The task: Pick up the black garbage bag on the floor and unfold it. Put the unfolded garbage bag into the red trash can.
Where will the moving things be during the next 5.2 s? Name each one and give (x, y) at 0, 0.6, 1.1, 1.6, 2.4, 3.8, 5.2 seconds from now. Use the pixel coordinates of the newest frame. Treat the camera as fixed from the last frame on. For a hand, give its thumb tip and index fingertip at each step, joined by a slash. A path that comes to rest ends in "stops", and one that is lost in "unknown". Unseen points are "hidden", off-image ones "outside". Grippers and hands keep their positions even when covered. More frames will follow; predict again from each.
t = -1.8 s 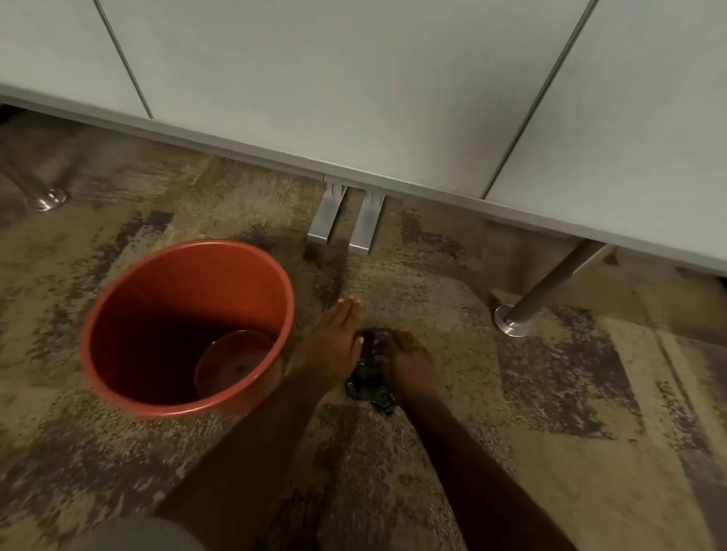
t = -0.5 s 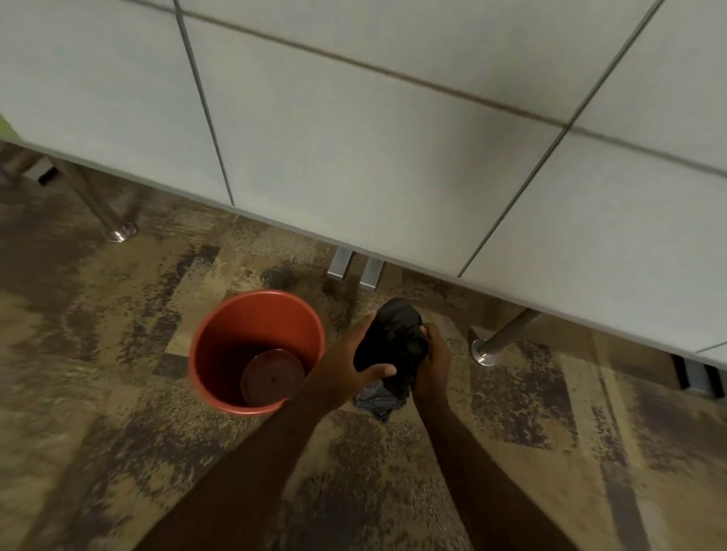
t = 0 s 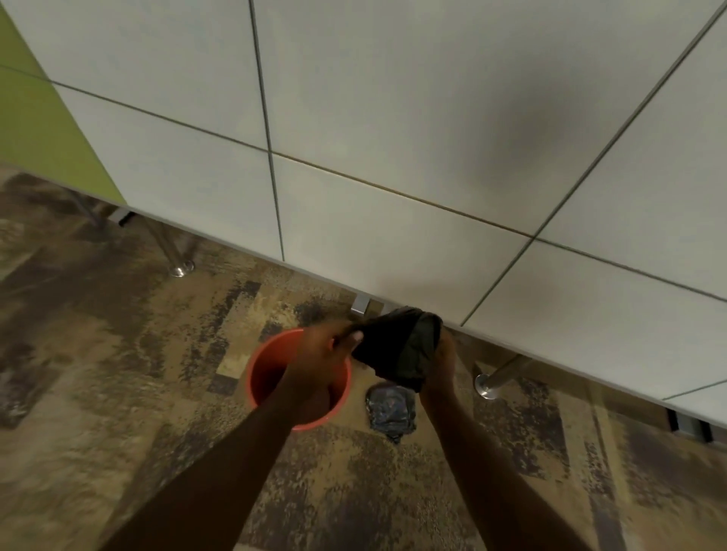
black garbage bag: (400, 345) (319, 383) (277, 346) (291, 319) (311, 349) (296, 321) (299, 361)
left hand: (358, 336)/(367, 329) (294, 297)/(286, 316) (245, 251)/(242, 272) (207, 230)/(206, 242) (294, 346)/(297, 349) (264, 321)/(274, 321) (264, 341)/(260, 358)
right hand: (422, 335)/(405, 334) (398, 331)/(384, 345) (296, 403)/(301, 400) (359, 360)/(355, 369) (323, 315)/(314, 330) (337, 328)/(324, 312) (318, 337)/(316, 338)

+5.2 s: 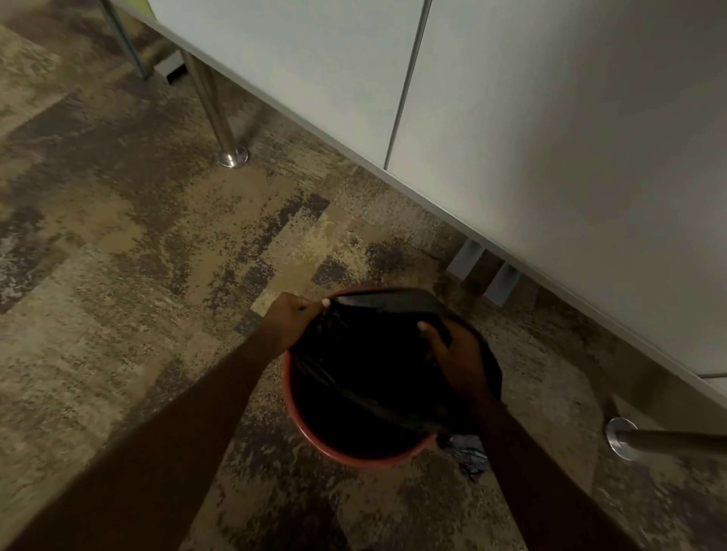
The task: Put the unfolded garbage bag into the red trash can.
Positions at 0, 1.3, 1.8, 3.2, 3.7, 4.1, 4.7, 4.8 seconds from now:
black garbage bag: (381, 358) (375, 335) (386, 340) (349, 391) (352, 385) (367, 381) (363, 386) (362, 387)
left hand: (326, 302)/(314, 330) (313, 297)/(308, 324) (343, 289)/(331, 288) (293, 313)/(299, 324) (318, 289)/(317, 302) (318, 303)/(321, 305) (312, 321)/(317, 330) (302, 334)/(307, 341)
right hand: (421, 323)/(417, 323) (441, 319)/(441, 324) (371, 386)/(369, 372) (410, 488)/(390, 464) (387, 350)/(413, 321) (429, 312)/(429, 312) (409, 304)/(419, 315) (410, 307)/(410, 311)

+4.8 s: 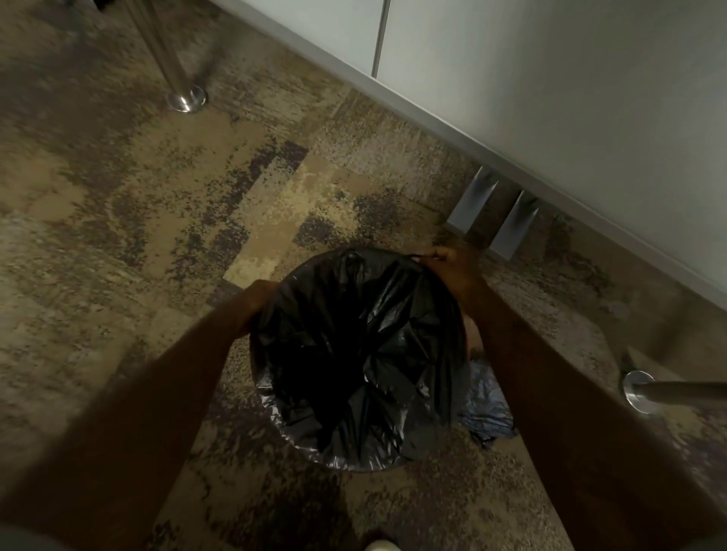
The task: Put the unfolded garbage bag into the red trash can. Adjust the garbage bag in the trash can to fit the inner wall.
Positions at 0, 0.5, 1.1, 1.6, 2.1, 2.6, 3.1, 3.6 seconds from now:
left hand: (283, 300)/(290, 309) (338, 296)/(345, 277) (374, 359)/(380, 331) (338, 343)/(344, 333) (324, 344)/(323, 339) (327, 318)/(325, 313) (335, 354)/(337, 341) (359, 303)/(361, 266)
right hand: (413, 261)/(413, 265) (461, 336)/(468, 346) (454, 378)/(452, 384) (350, 345)/(342, 350) (370, 344)/(376, 342) (354, 395)/(359, 386) (351, 315)/(343, 315) (391, 302)/(408, 264)

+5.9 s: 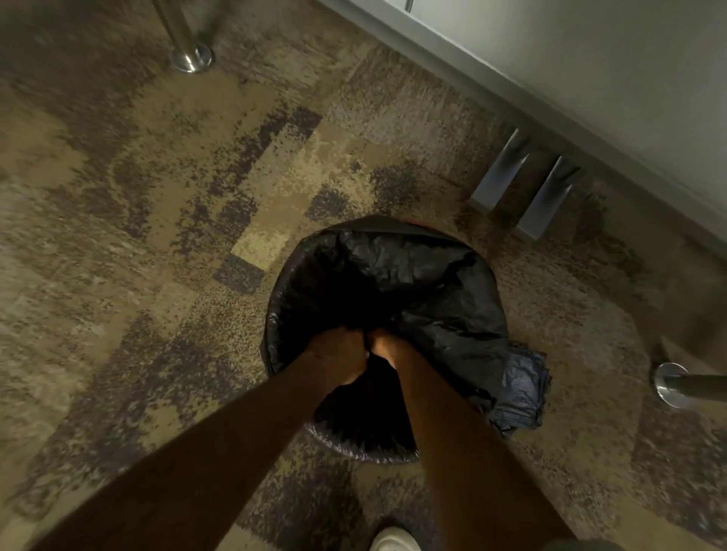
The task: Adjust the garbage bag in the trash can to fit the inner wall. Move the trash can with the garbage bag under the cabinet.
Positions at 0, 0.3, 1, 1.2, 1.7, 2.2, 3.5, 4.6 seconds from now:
black garbage bag: (384, 335) (384, 333) (382, 337) (382, 331) (388, 333) (370, 303) outside outside
red trash can: (384, 339) (384, 339) (384, 339) (384, 339) (388, 333) (370, 303) outside outside
left hand: (364, 352)/(357, 338) (373, 292)/(386, 290) (398, 218)/(392, 217) (368, 192)/(356, 192) (287, 291)/(286, 298) (242, 254)/(242, 267) outside outside

